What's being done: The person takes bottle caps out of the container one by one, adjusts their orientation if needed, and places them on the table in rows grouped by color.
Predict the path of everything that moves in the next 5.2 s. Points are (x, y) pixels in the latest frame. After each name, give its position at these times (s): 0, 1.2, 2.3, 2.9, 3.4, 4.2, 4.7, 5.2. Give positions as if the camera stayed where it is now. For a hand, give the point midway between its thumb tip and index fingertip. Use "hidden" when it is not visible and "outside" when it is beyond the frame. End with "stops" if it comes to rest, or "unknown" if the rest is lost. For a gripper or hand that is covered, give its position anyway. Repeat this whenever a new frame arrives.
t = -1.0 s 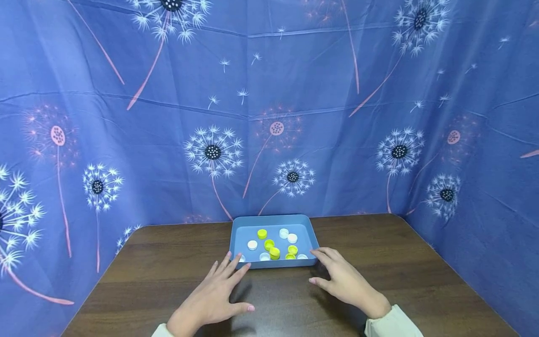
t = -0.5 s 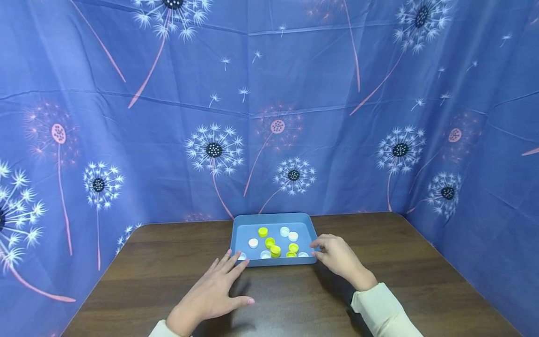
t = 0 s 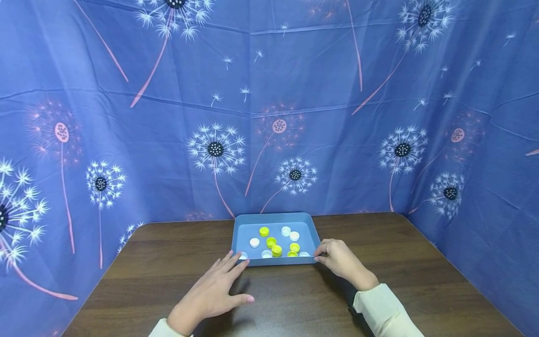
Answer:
blue plastic tray: (276, 240) (281, 249) stops
yellow bottle cap: (277, 249) (277, 249) (277, 249) (277, 249) (296, 261) (288, 257) (271, 252) (260, 257)
left hand: (254, 281) (248, 272) (272, 252) (287, 261) (290, 269) (288, 263) (273, 258) (262, 263)
right hand: (320, 260) (330, 275) stops

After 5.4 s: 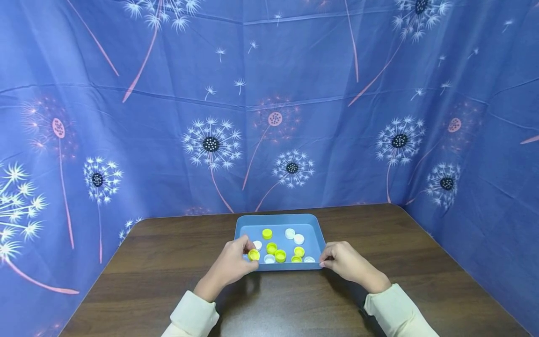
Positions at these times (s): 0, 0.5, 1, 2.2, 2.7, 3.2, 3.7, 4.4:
yellow bottle cap: (253, 256) (247, 266) (242, 279) stops
left hand: (259, 260) (255, 272) (247, 287) (250, 293) (252, 273) (269, 245) (283, 242) (280, 251)

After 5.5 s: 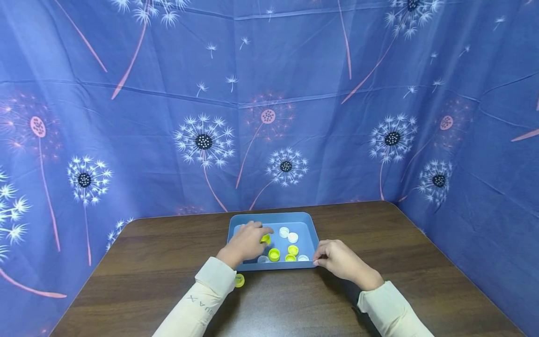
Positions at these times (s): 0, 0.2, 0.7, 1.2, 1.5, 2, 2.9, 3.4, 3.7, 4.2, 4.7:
yellow bottle cap: (265, 239) (264, 236) (255, 237) (256, 246) (256, 259) (254, 271) (254, 279) stops
left hand: (275, 240) (274, 237) (267, 239) (266, 252) (263, 264) (262, 274) (257, 287) (256, 286) (258, 284) (245, 248) (267, 240)

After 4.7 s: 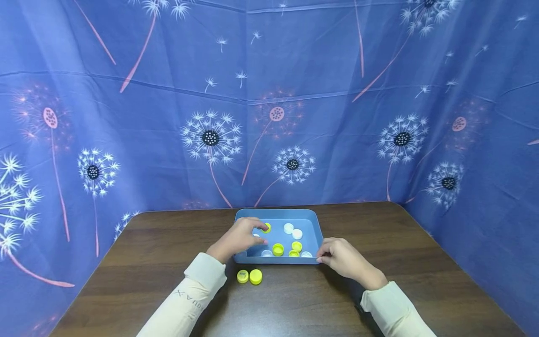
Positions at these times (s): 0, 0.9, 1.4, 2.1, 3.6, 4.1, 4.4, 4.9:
yellow bottle cap: (278, 250) (279, 250) (279, 248) (264, 236) (225, 267) (225, 274) stops
left hand: (272, 239) (286, 253) (288, 253) (276, 240) (231, 273) (232, 283) stops

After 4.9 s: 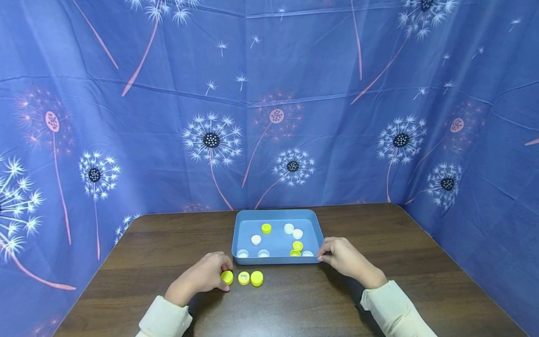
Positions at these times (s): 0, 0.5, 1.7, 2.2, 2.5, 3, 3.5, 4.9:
yellow bottle cap: (298, 246) (298, 246) (298, 246) (300, 246) (302, 249) (305, 248) (303, 247) (239, 245)
left hand: (234, 284) (251, 250) (308, 245) (304, 247) (305, 251) (311, 254) (305, 254) (247, 246)

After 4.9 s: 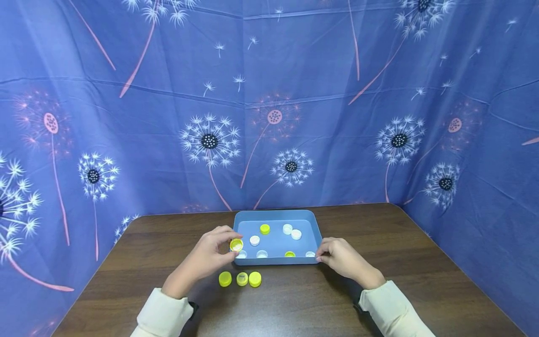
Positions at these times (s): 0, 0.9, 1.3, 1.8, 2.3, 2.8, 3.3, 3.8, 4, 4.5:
yellow bottle cap: (237, 245) (216, 259) (210, 270) (209, 275) stops
left hand: (245, 247) (220, 264) (216, 277) (214, 283) (216, 283) (215, 285) (216, 284) (222, 252) (238, 242) (290, 234)

